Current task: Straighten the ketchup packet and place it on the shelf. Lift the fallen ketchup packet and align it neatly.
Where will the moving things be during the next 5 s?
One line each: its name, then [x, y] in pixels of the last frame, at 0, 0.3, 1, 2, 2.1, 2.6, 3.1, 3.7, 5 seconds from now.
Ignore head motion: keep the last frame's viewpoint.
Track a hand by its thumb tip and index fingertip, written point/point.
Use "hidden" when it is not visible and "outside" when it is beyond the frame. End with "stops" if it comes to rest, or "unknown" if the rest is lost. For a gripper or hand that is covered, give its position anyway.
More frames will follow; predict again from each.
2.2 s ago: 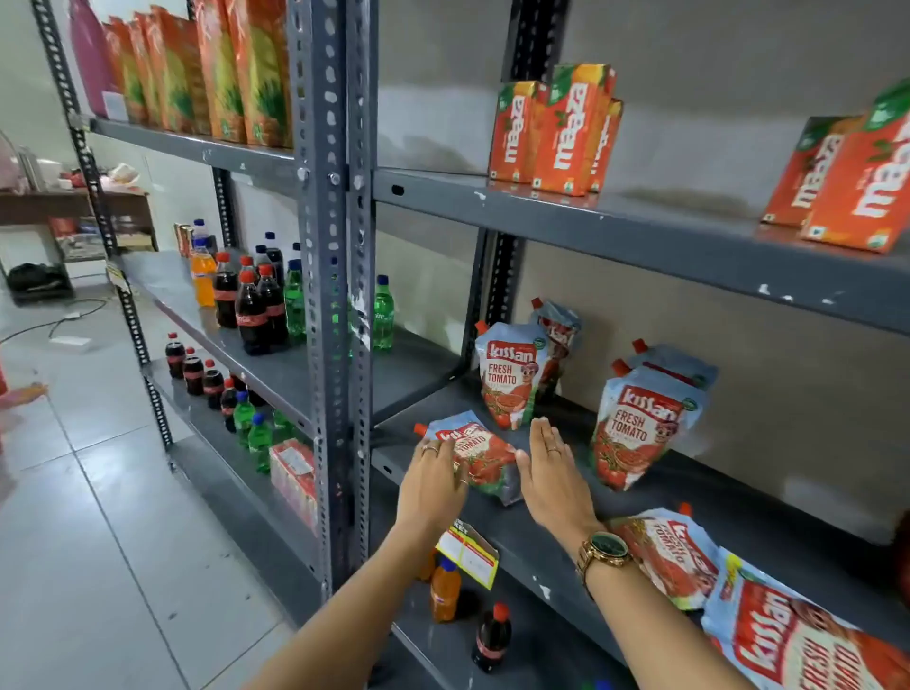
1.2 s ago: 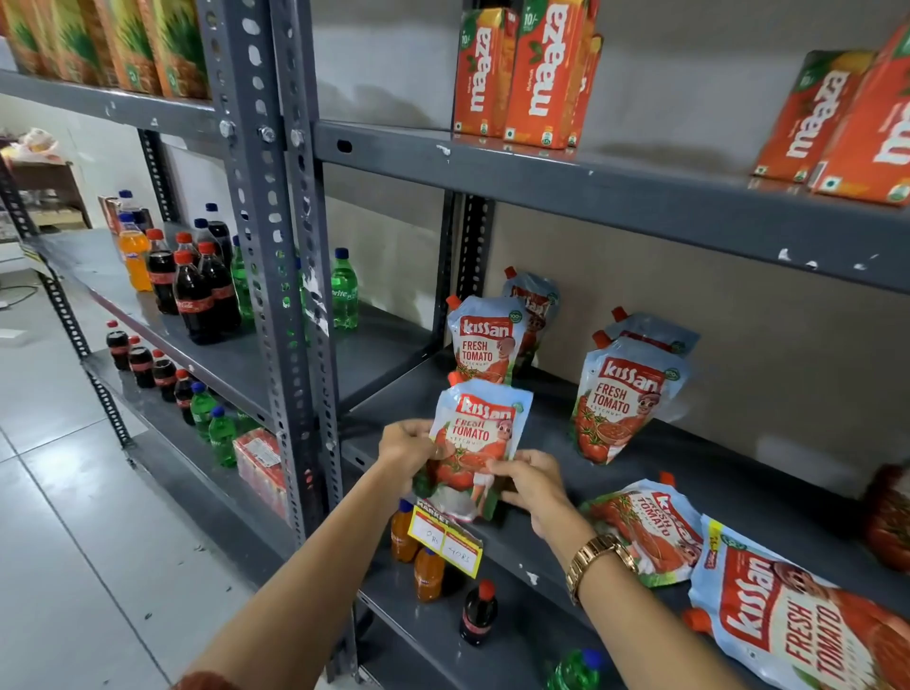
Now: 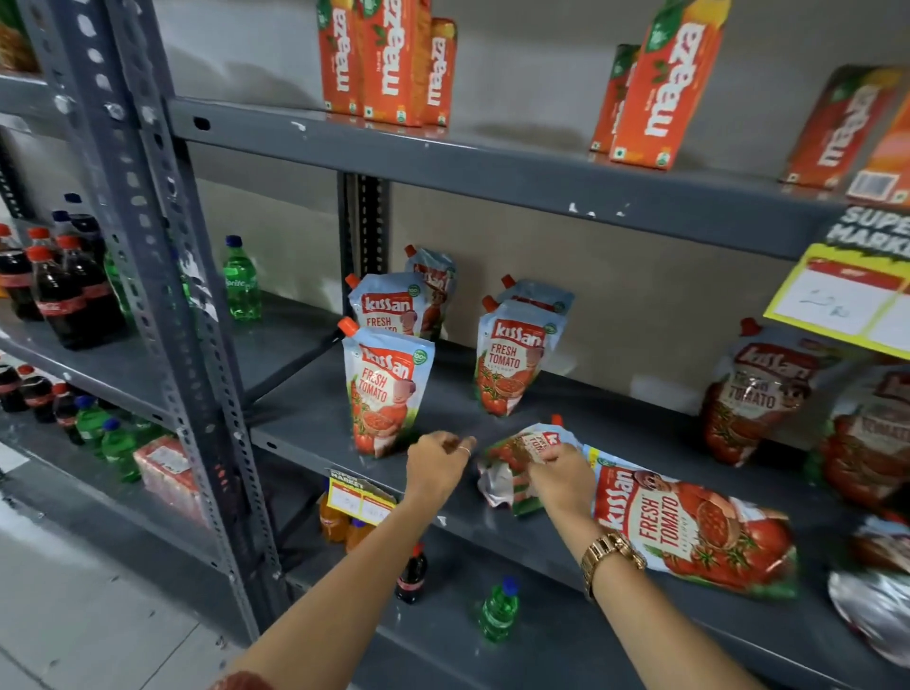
small Kissan ketchup pouch: [523, 464] [532, 467] [527, 431] [519, 435] stops
large Kissan ketchup pouch: [685, 524] [685, 524] [685, 524] [661, 518] [657, 517] [659, 532] [678, 555] [693, 486] [729, 498]
large Kissan ketchup pouch: [874, 586] [874, 586] [874, 586] [874, 586] [874, 586] [874, 586] [874, 586] [874, 586] outside
left hand: [471, 436]/[464, 452] [505, 452]/[499, 453] [487, 473]/[496, 441] [616, 547]/[608, 547] [650, 563]/[643, 567] [658, 533]/[631, 531] [678, 582]/[679, 554] [659, 494]/[667, 479] [892, 551]/[843, 530]
right hand: [538, 465]/[536, 456] [536, 473]/[548, 479] [530, 471]/[546, 452] [710, 491]/[695, 471] [722, 500]/[705, 471] [736, 517]/[758, 527] [748, 591]/[737, 579] [753, 528]/[760, 496] outside

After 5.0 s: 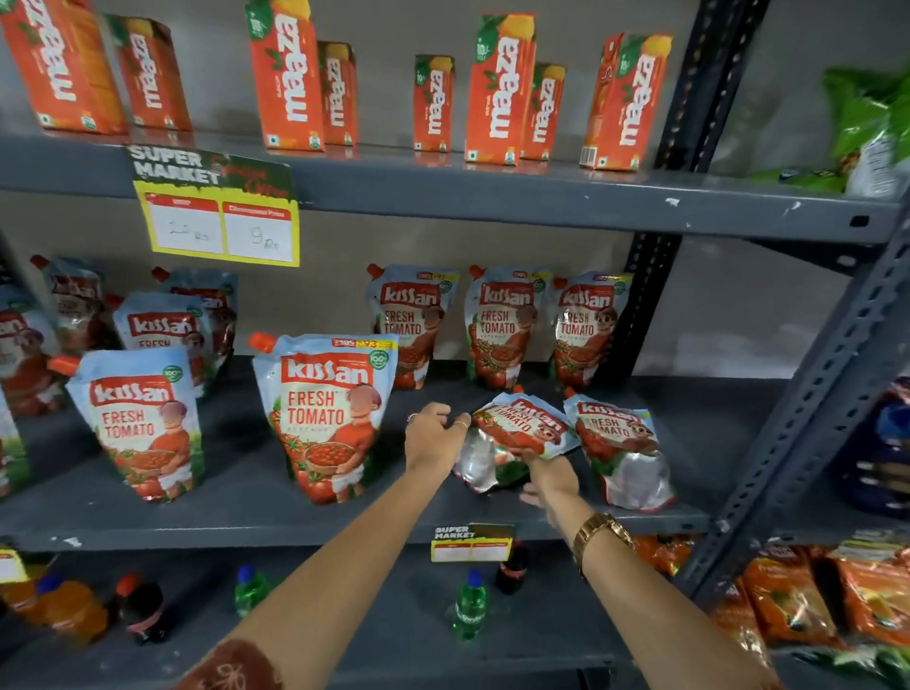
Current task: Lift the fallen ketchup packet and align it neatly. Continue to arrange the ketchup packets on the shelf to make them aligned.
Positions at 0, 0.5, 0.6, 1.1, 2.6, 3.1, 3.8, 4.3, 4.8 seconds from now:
large Kissan ketchup pouch: [513, 440] [505, 445] [500, 452] [497, 435] [501, 415] stops
large Kissan ketchup pouch: [620, 451] [620, 451] [620, 451] [620, 451] [616, 450] [628, 466] [657, 408] [636, 414] [649, 415]
left hand: [464, 413]/[447, 410] [477, 441]/[468, 442] [475, 460]/[470, 458] [472, 438]/[473, 428] [606, 441]/[579, 441] [628, 478]/[632, 466] [646, 436]/[623, 420] [618, 443]/[598, 428] [524, 438]/[529, 467]
right hand: [523, 452]/[529, 462] [517, 442]/[523, 449] [513, 447]/[517, 450] [519, 432]/[516, 422] [643, 447]/[641, 440] [652, 470]/[644, 460] [682, 428]/[669, 433] [657, 443]/[646, 445] [614, 453]/[621, 443]

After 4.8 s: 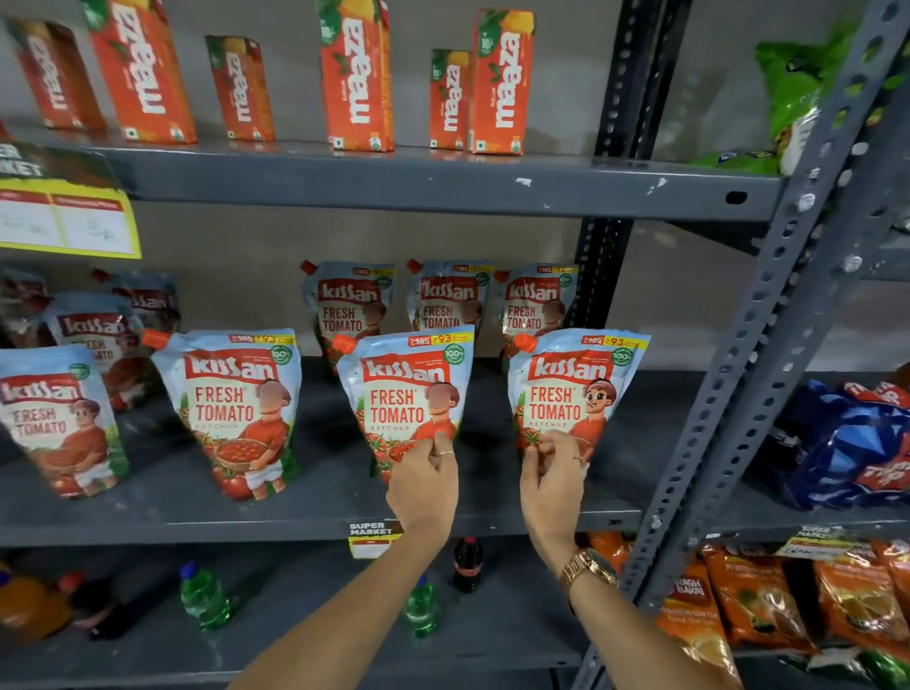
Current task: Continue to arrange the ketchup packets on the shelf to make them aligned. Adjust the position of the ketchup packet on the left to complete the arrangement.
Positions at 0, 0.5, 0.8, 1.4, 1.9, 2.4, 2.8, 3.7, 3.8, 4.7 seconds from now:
large Kissan ketchup pouch: [235, 411] [235, 411] [235, 411] [235, 411] [244, 408] [261, 411] [301, 414] stops
large Kissan ketchup pouch: [408, 401] [411, 408] [436, 412] [450, 416] stops
left hand: [435, 432]/[443, 462] [399, 460]/[384, 445] [419, 461]/[406, 448] [315, 437]/[320, 434] [225, 438]/[182, 434] [237, 450]/[230, 457] [271, 459]/[264, 457] [65, 465]/[67, 466] [39, 461]/[38, 462] [15, 461]/[25, 452]
right hand: [533, 448]/[541, 437] [432, 451]/[444, 437] [453, 455]/[465, 441] [407, 452]/[411, 447] [302, 446]/[316, 420] [282, 454]/[302, 449] [317, 464]/[335, 457] [196, 474]/[203, 457] [175, 474]/[185, 456] [51, 481]/[100, 449]

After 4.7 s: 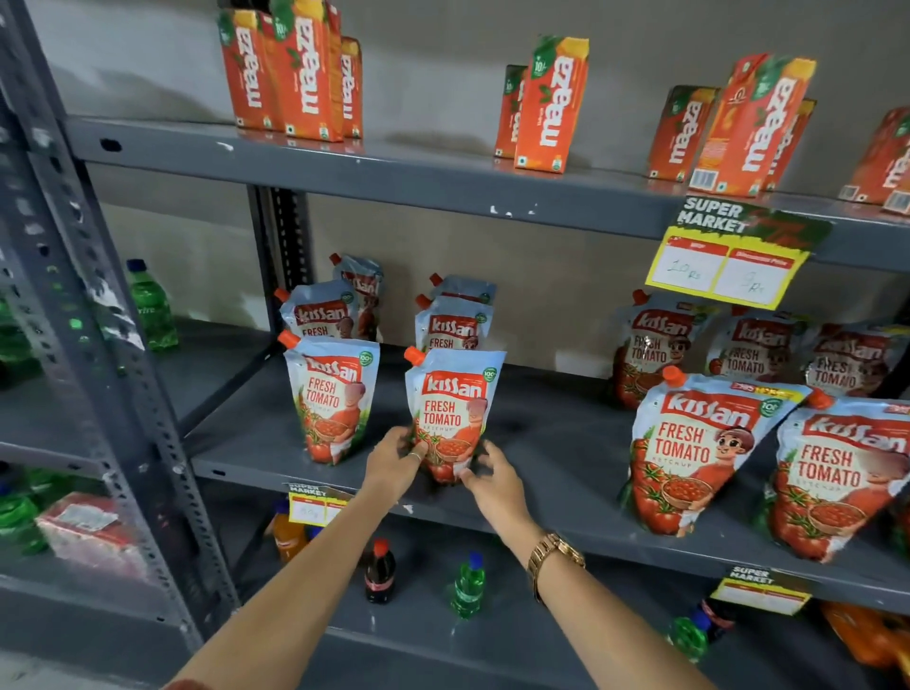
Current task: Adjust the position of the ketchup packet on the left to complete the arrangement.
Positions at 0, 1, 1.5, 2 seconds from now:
small Kissan ketchup pouch: [331, 397] [331, 397] [333, 394] [302, 388]
small Kissan ketchup pouch: [451, 413] [422, 409] stops
left hand: [419, 443]/[412, 434] [320, 421]/[316, 420] [316, 425]/[299, 406] [276, 423]/[266, 407]
right hand: [456, 467]/[473, 443] [387, 445]/[386, 436] [334, 452]/[362, 423] [312, 451]/[331, 422]

